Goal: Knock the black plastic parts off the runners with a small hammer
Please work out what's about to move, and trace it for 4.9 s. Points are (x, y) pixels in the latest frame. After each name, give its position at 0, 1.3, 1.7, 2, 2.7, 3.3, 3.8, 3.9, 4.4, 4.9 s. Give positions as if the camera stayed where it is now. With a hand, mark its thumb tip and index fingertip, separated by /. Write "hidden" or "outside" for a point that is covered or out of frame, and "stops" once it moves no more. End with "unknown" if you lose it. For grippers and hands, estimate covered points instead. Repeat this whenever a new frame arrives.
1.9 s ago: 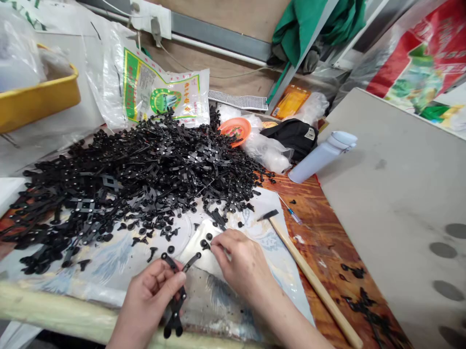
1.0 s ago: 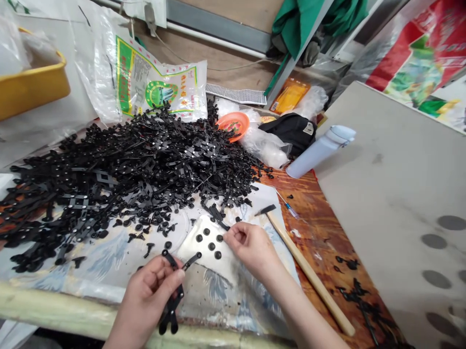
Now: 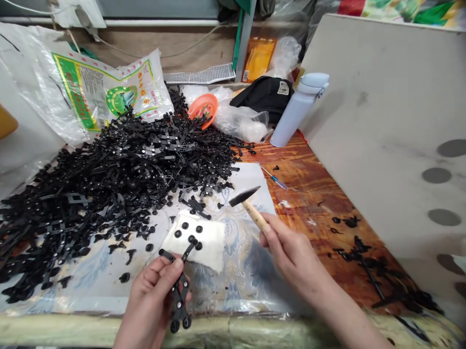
small hammer with wooden handle: (259, 219) (226, 246) (216, 248) (237, 230) (259, 222) stops
black plastic scissor linkage: (180, 285) (179, 286) (177, 286) (175, 284) (181, 262) (184, 260) stops
left hand: (185, 259)/(181, 265) (190, 256)/(177, 275) (190, 255)/(175, 274) (188, 255)/(175, 271) (185, 250)/(170, 267) (189, 249)/(171, 264) stops
right hand: (265, 226)/(259, 234) (242, 264)/(219, 235) (238, 263)/(219, 236) (247, 243)/(231, 222) (268, 234)/(257, 216) stops

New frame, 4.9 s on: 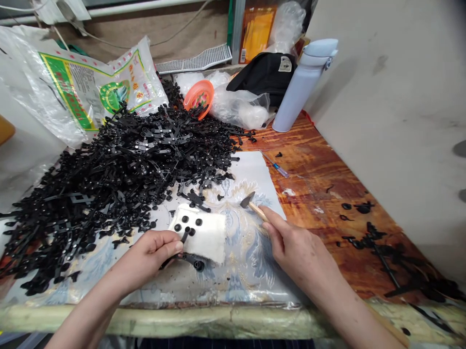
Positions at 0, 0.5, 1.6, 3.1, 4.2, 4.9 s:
small hammer with wooden handle: (259, 212) (260, 212) (212, 226) (228, 241) (236, 235) (237, 236)
black plastic scissor linkage: (182, 254) (182, 255) (180, 254) (185, 263) (188, 245) (192, 243)
right hand: (270, 225)/(259, 207) (270, 225)/(259, 207) (224, 245)/(204, 222) (198, 268)/(211, 261) (246, 250)/(233, 234) (246, 247)/(233, 241)

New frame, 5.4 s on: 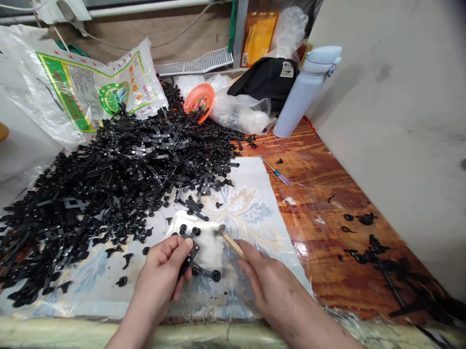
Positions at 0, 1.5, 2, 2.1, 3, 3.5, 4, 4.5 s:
small hammer with wooden handle: (234, 246) (206, 233) (212, 230) (199, 244) (186, 271) (185, 229) (214, 239) (214, 236)
black plastic scissor linkage: (190, 256) (188, 259) (189, 259) (188, 259) (164, 314) (146, 278) (162, 249) (166, 246)
left hand: (194, 237)/(187, 259) (193, 237)/(183, 258) (194, 238)/(186, 262) (194, 238)/(185, 263) outside/(161, 292) (158, 257)/(154, 276) (174, 230)/(165, 238) (178, 230)/(168, 236)
right hand: (244, 260)/(232, 256) (228, 249)/(208, 224) (227, 244)/(209, 218) (223, 250)/(207, 228) (166, 274)/(183, 265) (200, 231)/(211, 245) (223, 246)/(222, 253) (225, 246)/(221, 251)

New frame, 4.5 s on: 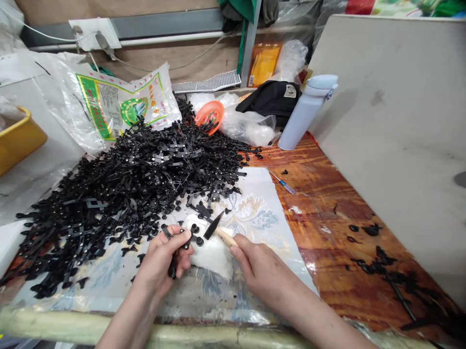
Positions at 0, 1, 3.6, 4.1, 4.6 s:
small hammer with wooden handle: (226, 238) (202, 230) (291, 235) stops
black plastic scissor linkage: hidden hidden (186, 225) (190, 288) (182, 290)
left hand: (192, 231)/(182, 236) (191, 232)/(180, 236) (155, 267)/(168, 254) (191, 263)/(190, 267) (181, 267)/(193, 285)
right hand: (236, 248)/(231, 254) (222, 243)/(202, 221) (180, 210)/(189, 192) (195, 287)/(203, 253) unknown

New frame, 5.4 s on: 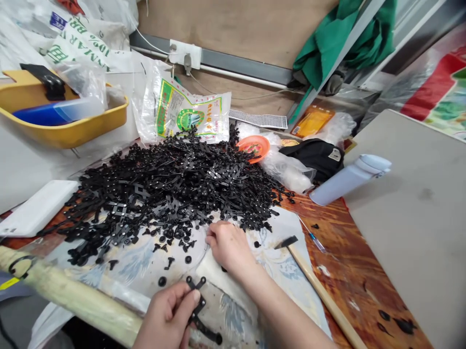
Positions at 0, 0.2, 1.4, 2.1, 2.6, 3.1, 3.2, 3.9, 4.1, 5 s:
small hammer with wooden handle: (320, 289) (320, 289) (320, 289) (320, 289) (308, 266) (314, 290) (310, 292) (273, 295) (289, 298) (282, 281)
black plastic scissor linkage: (198, 306) (197, 303) (198, 303) (202, 306) (228, 304) (234, 308) (233, 310) (232, 317) (228, 314) (230, 312)
left hand: (203, 286)/(189, 314) (201, 285)/(188, 313) (202, 288)/(189, 314) (204, 286)/(191, 314) (235, 281)/(223, 307) (241, 285)/(228, 309) (241, 286)/(228, 310) (239, 288)/(224, 313) (237, 288)/(222, 313) (237, 294)/(222, 316)
right hand: (214, 237)/(211, 240) (231, 252)/(230, 261) (206, 251)/(200, 250) (241, 280)/(232, 286) (304, 262)/(304, 260) (324, 304)/(305, 292) (319, 306)/(300, 293) (291, 313)/(269, 293) (294, 316)/(272, 285) (269, 292)/(260, 283)

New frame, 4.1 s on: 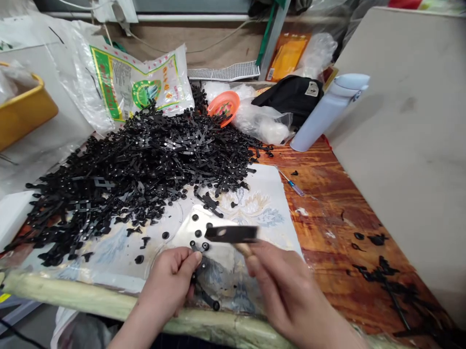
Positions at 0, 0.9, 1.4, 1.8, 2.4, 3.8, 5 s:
small hammer with wooden handle: (245, 248) (241, 234) (223, 240) (231, 233) (236, 239) (199, 221) (234, 241)
black plastic scissor linkage: (197, 275) (197, 273) (197, 280) (192, 270) (183, 243) (180, 248) (201, 265)
left hand: (204, 252)/(192, 276) (204, 257)/(188, 278) (183, 308)/(204, 271) (206, 257)/(200, 258) (190, 232)/(181, 242) (192, 235)/(183, 243) (200, 277)/(196, 259)
right hand: (248, 263)/(228, 241) (225, 248)/(220, 242) (205, 246)/(207, 232) (208, 250)/(212, 236) (237, 257)/(232, 261) (222, 241)/(207, 229) (204, 234)/(212, 235)

